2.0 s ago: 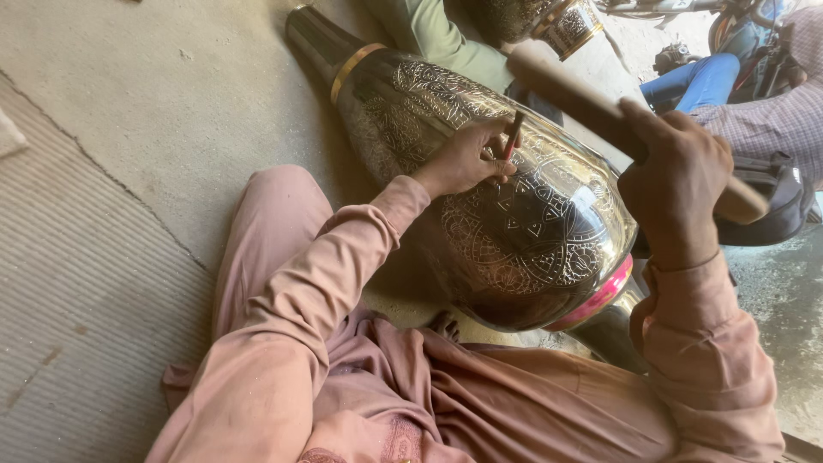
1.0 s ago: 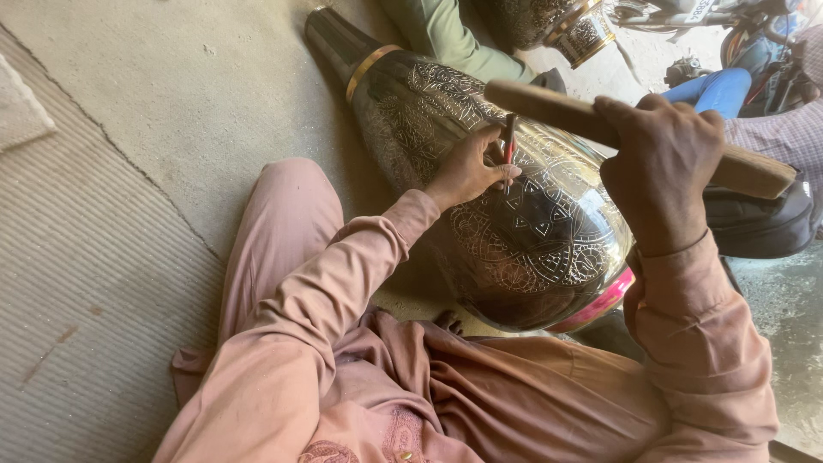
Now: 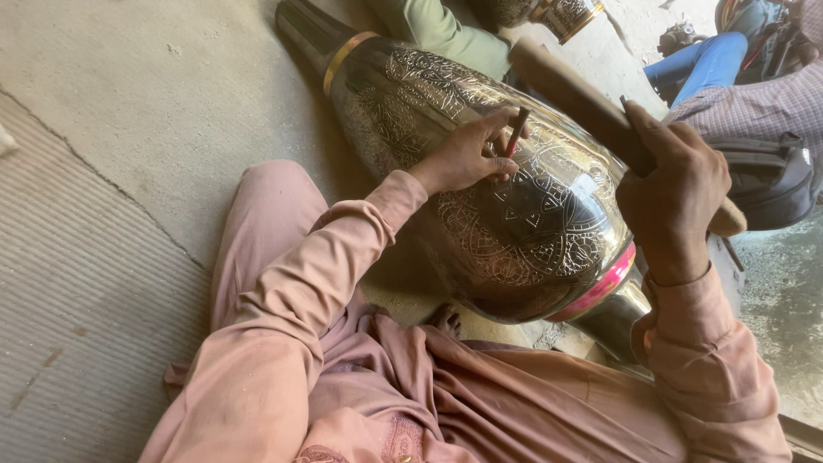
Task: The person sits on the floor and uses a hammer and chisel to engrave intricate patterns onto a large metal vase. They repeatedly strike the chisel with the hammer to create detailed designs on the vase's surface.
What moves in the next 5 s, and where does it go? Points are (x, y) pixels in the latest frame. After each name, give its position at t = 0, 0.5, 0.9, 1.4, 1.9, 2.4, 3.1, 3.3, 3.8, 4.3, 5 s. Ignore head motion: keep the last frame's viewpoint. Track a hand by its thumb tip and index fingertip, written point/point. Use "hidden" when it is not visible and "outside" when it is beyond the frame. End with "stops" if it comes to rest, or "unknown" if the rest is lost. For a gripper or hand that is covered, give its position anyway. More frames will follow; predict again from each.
small red-banded metal chisel: (512, 143) (521, 149) (528, 161) (386, 178) (465, 136) (464, 139) (462, 141) (460, 149) (461, 151) (482, 124) (537, 139)
flat wooden stick mallet: (626, 135) (640, 152) (621, 161) (605, 143) (583, 147) (573, 100) (526, 89) (526, 97) (542, 104) (613, 70) (638, 119)
left hand: (522, 164)/(534, 129) (524, 173)/(542, 142) (520, 183)/(547, 157) (406, 157)/(403, 154) (483, 142)/(469, 127) (482, 140)/(467, 134) (481, 143)/(466, 138) (480, 150)/(463, 147) (481, 150)/(465, 147) (499, 131)/(491, 122) (528, 166)/(556, 149)
right hand: (648, 152)/(631, 109) (655, 166)/(642, 124) (640, 169)/(626, 136) (591, 169)/(611, 128) (583, 165)/(576, 121) (584, 100)/(539, 62) (485, 100)/(473, 73) (469, 113)/(459, 80) (479, 117)/(475, 95) (540, 49)/(559, 49) (646, 160)/(640, 115)

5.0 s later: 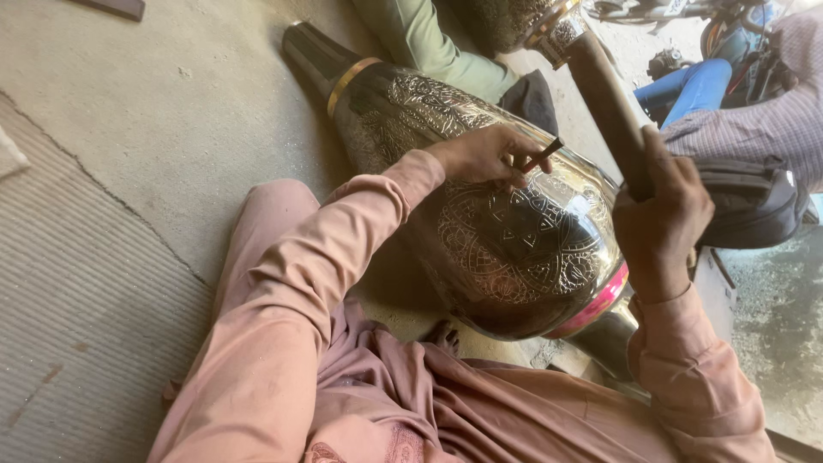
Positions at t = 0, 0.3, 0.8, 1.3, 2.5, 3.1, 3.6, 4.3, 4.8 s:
small red-banded metal chisel: (534, 161) (535, 164) (483, 142) (464, 153) (536, 145) (559, 168) (561, 182) (558, 195) (552, 192)
flat wooden stick mallet: (630, 144) (626, 172) (609, 127) (550, 102) (628, 191) (654, 212) (655, 220) (644, 223) (628, 223)
left hand: (525, 186)/(553, 170) (525, 189)/(551, 178) (502, 157)/(499, 137) (482, 155)/(468, 145) (536, 172)/(553, 139) (543, 190)/(572, 167) (542, 203)/(572, 192) (538, 206)/(565, 205) (532, 207)/(556, 205)
right hand: (639, 182)/(632, 140) (634, 191)/(629, 154) (613, 116)/(583, 94) (509, 97)/(495, 75) (601, 225)/(634, 172) (662, 238)/(672, 188) (645, 243)/(666, 203) (633, 245)/(662, 204) (629, 247)/(656, 207)

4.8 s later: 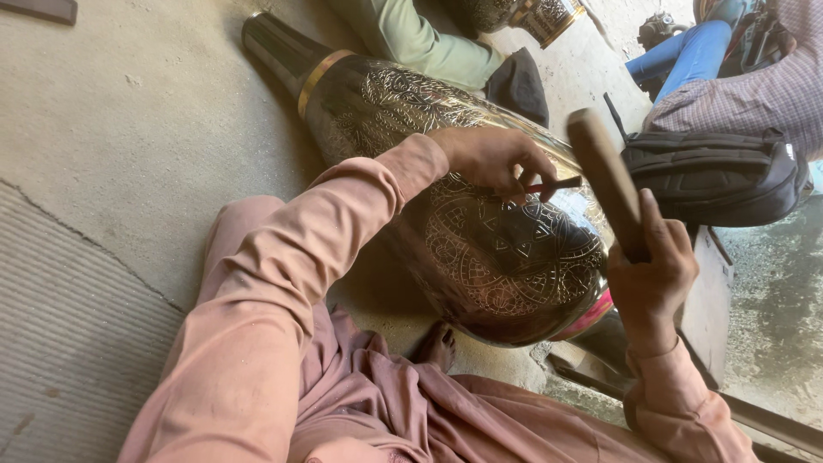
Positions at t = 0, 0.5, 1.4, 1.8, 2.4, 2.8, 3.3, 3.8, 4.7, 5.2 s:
small red-banded metal chisel: (544, 186) (534, 166) (524, 143) (500, 131) (452, 158) (447, 172) (451, 163) (479, 140) (463, 149) (482, 141)
flat wooden stick mallet: (625, 215) (621, 203) (644, 136) (639, 145) (548, 105) (496, 136) (529, 123) (611, 107) (586, 83) (603, 106)
left hand: (523, 203)/(548, 199) (522, 193)/(543, 175) (523, 172)/(534, 137) (510, 155)/(511, 131) (472, 160)/(458, 153) (468, 169)/(445, 165) (472, 160)/(457, 158) (503, 155)/(495, 140) (488, 152)/(474, 130) (504, 158)/(497, 135)
right hand: (626, 239)/(655, 198) (631, 229)/(643, 179) (658, 168)/(648, 119) (642, 182)/(646, 123) (538, 97)/(509, 72) (469, 147)/(450, 114) (475, 128)/(472, 103) (595, 91)/(564, 82) (607, 74)/(563, 47) (584, 85)/(557, 84)

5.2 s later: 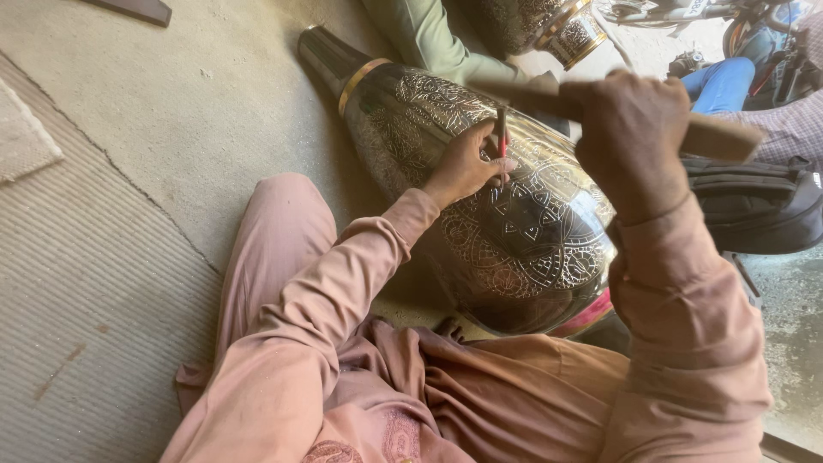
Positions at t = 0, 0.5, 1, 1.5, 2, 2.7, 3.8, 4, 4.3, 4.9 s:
small red-banded metal chisel: (503, 144) (503, 145) (476, 159) (467, 178) (467, 184) (484, 159) (511, 155) (514, 154) (519, 156) (480, 160)
flat wooden stick mallet: (615, 112) (623, 125) (563, 108) (546, 135) (552, 151) (588, 112) (628, 121) (633, 119) (633, 123) (578, 98)
left hand: (523, 160)/(517, 139) (520, 160)/(519, 137) (495, 159)/(482, 151) (490, 171)/(470, 169) (485, 184)/(475, 182) (504, 160)/(490, 143) (528, 173)/(524, 157) (531, 175)/(530, 159) (531, 179)/(535, 161) (499, 169)/(489, 154)
right hand: (598, 92)/(573, 92) (630, 120)/(590, 96) (541, 99)/(516, 86) (486, 145)/(468, 116) (492, 159)/(481, 142) (555, 98)/(529, 88) (613, 92)/(581, 89) (632, 100)/(597, 84) (636, 125)/(603, 96) (587, 89)/(555, 69)

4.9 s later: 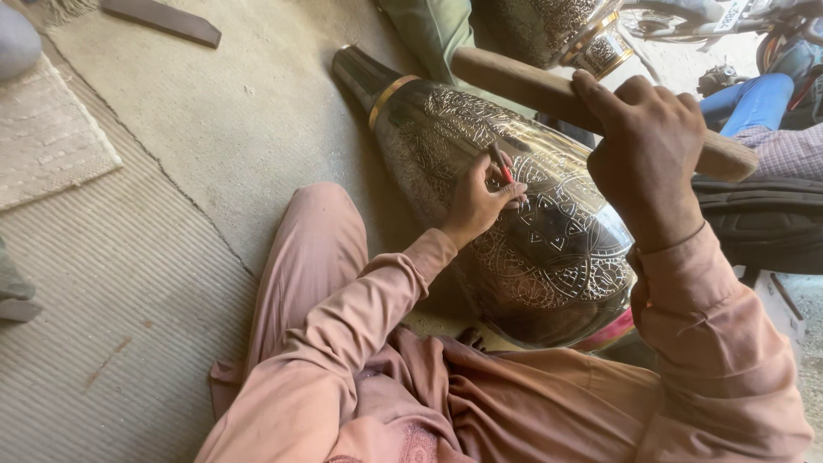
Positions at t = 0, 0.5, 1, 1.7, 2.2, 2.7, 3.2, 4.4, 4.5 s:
small red-banded metal chisel: (505, 172) (499, 182) (494, 192) (486, 212) (496, 184) (499, 188) (500, 194) (545, 157) (542, 157)
flat wooden stick mallet: (604, 113) (559, 126) (559, 148) (574, 171) (583, 152) (570, 134) (573, 154) (669, 124) (670, 129)
left hand: (523, 182)/(514, 167) (518, 186)/(503, 180) (513, 195)/(498, 192) (510, 200)/(497, 189) (515, 184)/(503, 174) (521, 188)/(502, 187) (520, 198)/(510, 189) (559, 175)/(560, 160) (559, 177)/(558, 161)
right hand: (613, 104)/(581, 85) (517, 127)/(511, 105) (508, 154)/(520, 141) (507, 187)/(503, 156) (532, 158)/(513, 129) (527, 143)/(521, 120) (522, 166)/(505, 136) (673, 111)/(633, 113) (678, 125)/(631, 114)

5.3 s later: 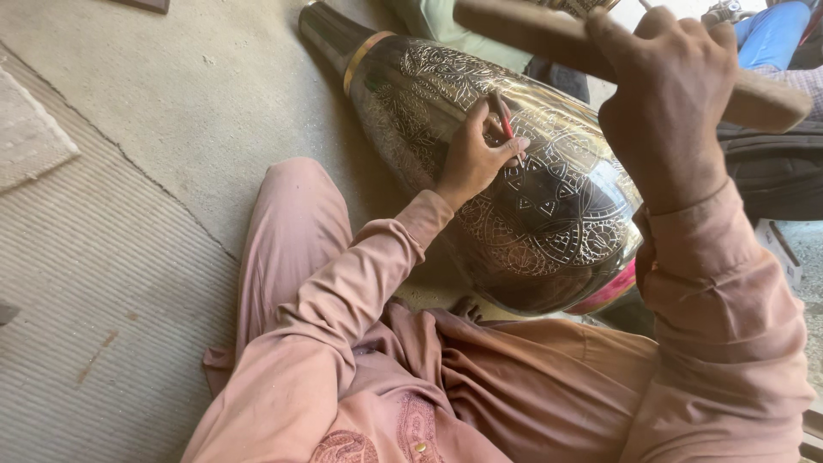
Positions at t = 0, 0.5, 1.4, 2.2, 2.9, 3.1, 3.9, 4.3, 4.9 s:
small red-banded metal chisel: (507, 127) (529, 120) (489, 147) (470, 159) (409, 162) (429, 170) (435, 176) (430, 165) (443, 159)
flat wooden stick mallet: (633, 62) (664, 81) (584, 90) (566, 126) (649, 178) (651, 158) (757, 144) (745, 151) (662, 95)
left hand: (531, 133)/(519, 106) (550, 138)/(545, 117) (512, 148)/(495, 143) (498, 163)/(485, 161) (428, 166)/(420, 153) (443, 174)/(439, 160) (447, 180)/(443, 162) (447, 168)/(434, 146) (462, 170)/(444, 139)
right hand: (648, 52)/(598, 54) (666, 60)/(628, 58) (534, 88)/(522, 67) (485, 145)/(484, 106) (680, 178)/(697, 143) (616, 203)/(646, 179) (617, 212)/(636, 207) (595, 183)/(628, 177) (575, 191)/(616, 150)

